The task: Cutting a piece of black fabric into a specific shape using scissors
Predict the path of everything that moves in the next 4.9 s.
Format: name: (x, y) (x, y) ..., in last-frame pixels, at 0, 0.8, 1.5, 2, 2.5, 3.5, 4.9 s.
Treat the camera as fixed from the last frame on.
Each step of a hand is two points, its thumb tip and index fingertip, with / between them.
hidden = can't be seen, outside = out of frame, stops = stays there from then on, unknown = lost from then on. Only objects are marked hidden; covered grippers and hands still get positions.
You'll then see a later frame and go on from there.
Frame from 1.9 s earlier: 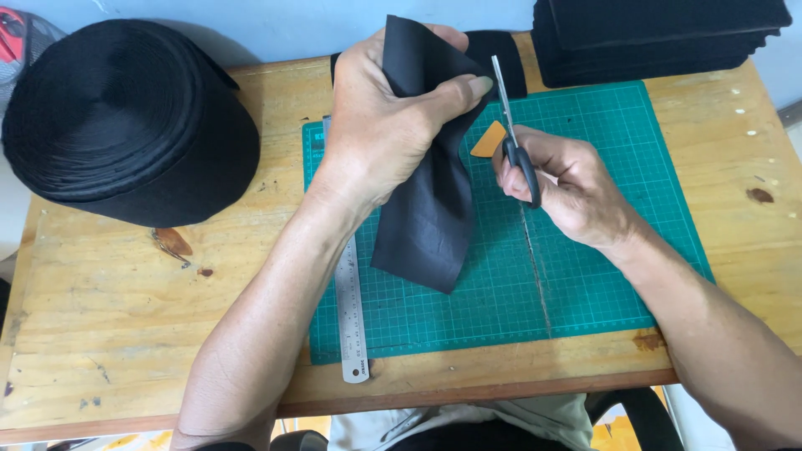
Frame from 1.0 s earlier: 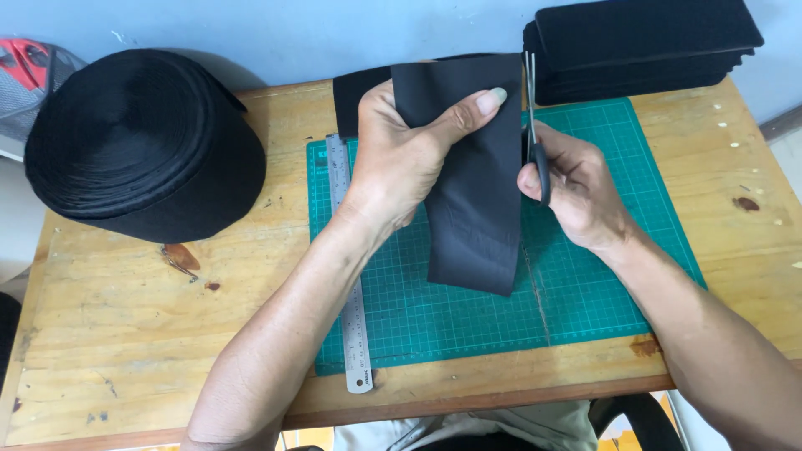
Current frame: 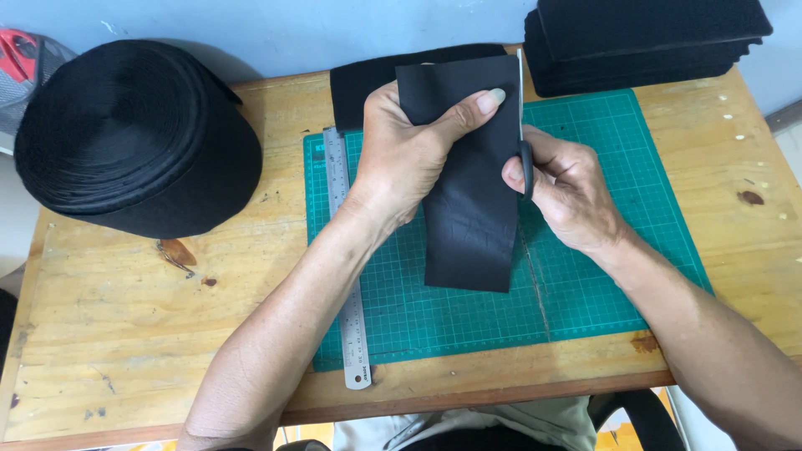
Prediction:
black fabric strip: (472, 173) (472, 195) (480, 149) (470, 154) (464, 127) (467, 146) (445, 144)
black-handled scissors: (521, 132) (568, 97) (568, 89) (579, 83) (551, 99) (571, 100) (566, 92)
left hand: (494, 99)/(484, 97) (515, 162)/(507, 142) (526, 142)/(479, 111) (549, 165)/(548, 146) (518, 134)/(514, 126) (527, 149)/(485, 79) (505, 121)/(495, 112)
right hand: (508, 167)/(494, 172) (534, 139)/(567, 101) (537, 126)/(571, 104) (542, 132)/(585, 104) (525, 141)/(559, 111) (530, 149)/(564, 118) (532, 141)/(562, 117)

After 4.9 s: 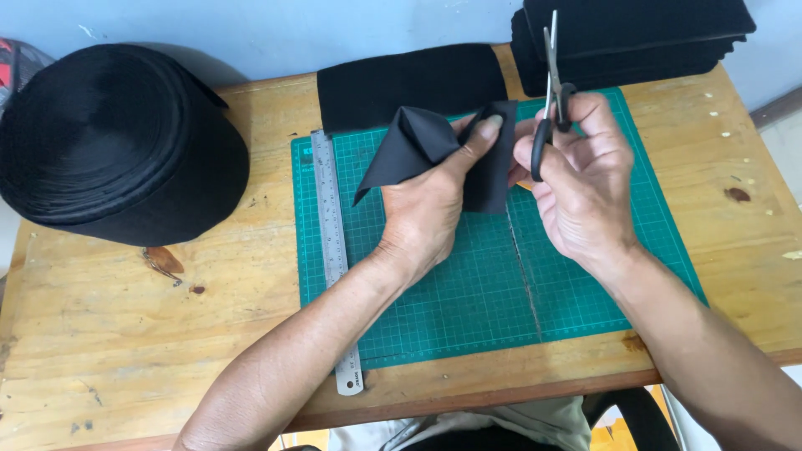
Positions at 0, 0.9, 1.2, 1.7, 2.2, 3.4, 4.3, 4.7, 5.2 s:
black fabric strip: (432, 148) (410, 135) (412, 136) (414, 135) (419, 136) (410, 130) stops
black-handled scissors: (553, 94) (512, 142) (510, 147) (506, 146) (515, 147) (507, 147) stops
left hand: (492, 124)/(482, 115) (480, 105)/(455, 109) (482, 107)/(458, 119) (478, 108)/(451, 119) (486, 115)/(462, 119) (485, 110)/(469, 150) (480, 110)/(460, 151) (482, 110)/(459, 154) (481, 111)/(444, 154)
right hand: (520, 143)/(549, 120) (512, 182)/(473, 165) (510, 187)/(471, 162) (499, 187)/(481, 190) (514, 181)/(473, 171) (507, 186)/(490, 198) (495, 188)/(485, 200) (503, 187)/(491, 207) (506, 194)/(491, 204)

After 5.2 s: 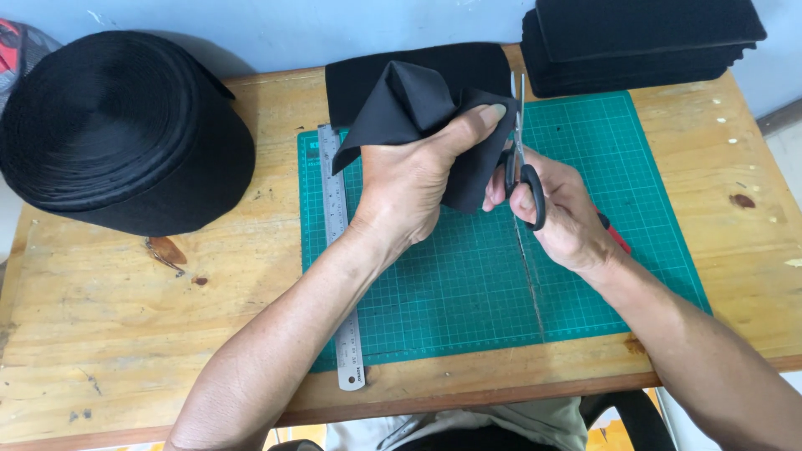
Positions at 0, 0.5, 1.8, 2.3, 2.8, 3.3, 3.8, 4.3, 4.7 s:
black fabric strip: (424, 119) (421, 117) (407, 103) (404, 105) (399, 103) (393, 101) (391, 101) (392, 102) (388, 87)
black-handled scissors: (519, 150) (517, 151) (503, 157) (497, 161) (492, 166) (486, 173) (485, 174) (483, 172) (504, 150)
left hand: (494, 108)/(456, 150) (491, 112)/(458, 131) (478, 117)/(430, 117) (473, 122)/(420, 124) (470, 131)/(417, 119) (456, 140)/(413, 114) (455, 141)/(416, 116) (450, 146)/(421, 135) (460, 107)/(410, 104)
right hand: (516, 192)/(498, 203) (514, 191)/(498, 203) (512, 200)/(496, 215) (512, 206)/(495, 219) (506, 211)/(497, 225) (501, 214)/(503, 232) (498, 216)/(503, 236) (483, 212)/(494, 230) (505, 193)/(500, 215)

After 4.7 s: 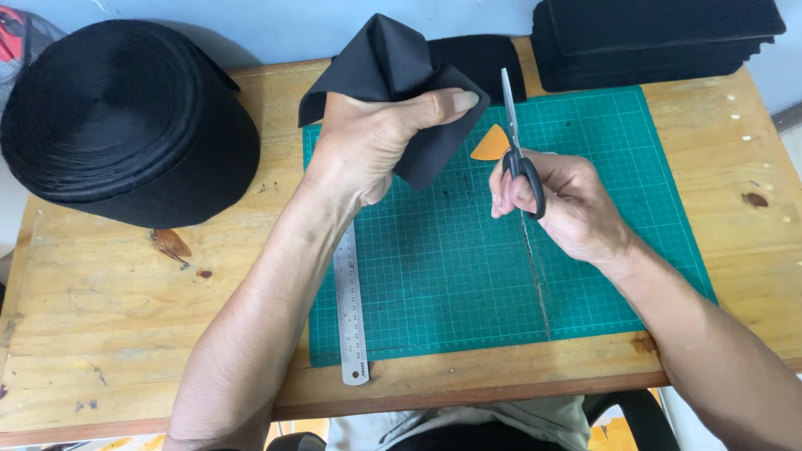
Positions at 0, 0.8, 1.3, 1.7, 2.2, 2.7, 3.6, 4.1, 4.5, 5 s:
black fabric strip: (399, 78) (431, 115) (432, 123) (436, 123) (429, 121) (426, 116) (407, 101) (412, 102) (443, 129) (410, 101)
black-handled scissors: (515, 144) (521, 143) (520, 144) (524, 146) (520, 146) (515, 141) (539, 109) (580, 95) (583, 94) (555, 115)
left hand: (472, 99)/(421, 95) (499, 96)/(456, 121) (498, 100)/(455, 119) (503, 103)/(462, 125) (495, 97)/(443, 127) (490, 95)/(444, 113) (468, 87)/(452, 95) (478, 90)/(455, 98) (525, 128)/(492, 150) (471, 72)/(451, 71)
right hand: (515, 188)/(509, 211) (514, 191)/(502, 204) (510, 188)/(497, 199) (511, 189)/(494, 196) (515, 190)/(502, 205) (501, 179)/(506, 204) (514, 149)/(566, 129) (549, 135)/(548, 113) (546, 144)/(600, 92) (535, 160)/(530, 162)

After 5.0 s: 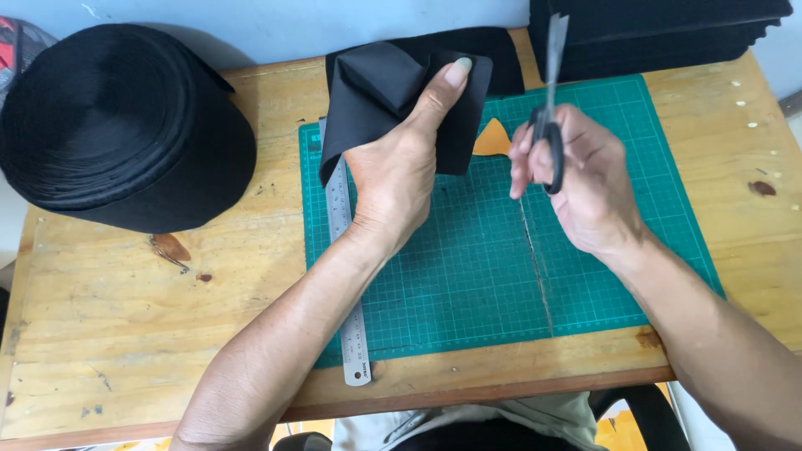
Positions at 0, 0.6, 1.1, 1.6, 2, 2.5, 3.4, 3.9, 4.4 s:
black fabric strip: (401, 98) (421, 109) (409, 93) (395, 82) (395, 82) (432, 111) (447, 114) (412, 83) (412, 89)
black-handled scissors: (550, 106) (595, 84) (603, 70) (522, 139) (518, 142) (565, 102) (602, 92) (570, 108) (525, 136)
left hand: (461, 66)/(442, 65) (498, 98)/(467, 109) (496, 84)/(474, 93) (477, 96)/(423, 82) (470, 87)/(410, 83) (515, 148)/(458, 157) (534, 146)/(500, 131) (494, 83)/(460, 56) (489, 88)/(465, 88)
right hand: (530, 154)/(526, 156) (548, 133)/(562, 97) (572, 105)/(587, 90) (525, 194)/(519, 203) (528, 191)/(512, 204) (522, 157)/(557, 117) (548, 146)/(572, 109) (551, 161)/(522, 159) (528, 187)/(513, 197)

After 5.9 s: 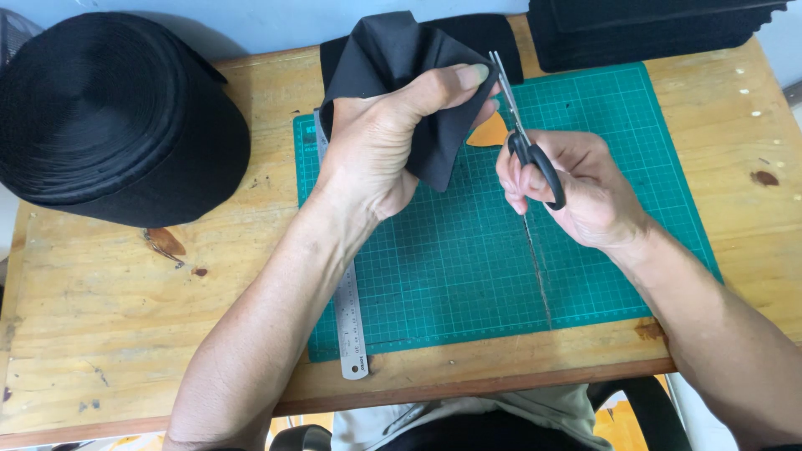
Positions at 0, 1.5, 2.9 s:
black-handled scissors: (520, 129) (514, 130) (527, 97)
left hand: (476, 77)/(467, 70) (474, 84)/(456, 85) (495, 98)/(464, 111)
right hand: (521, 182)/(529, 196) (520, 182)/(520, 202) (522, 143)/(580, 120)

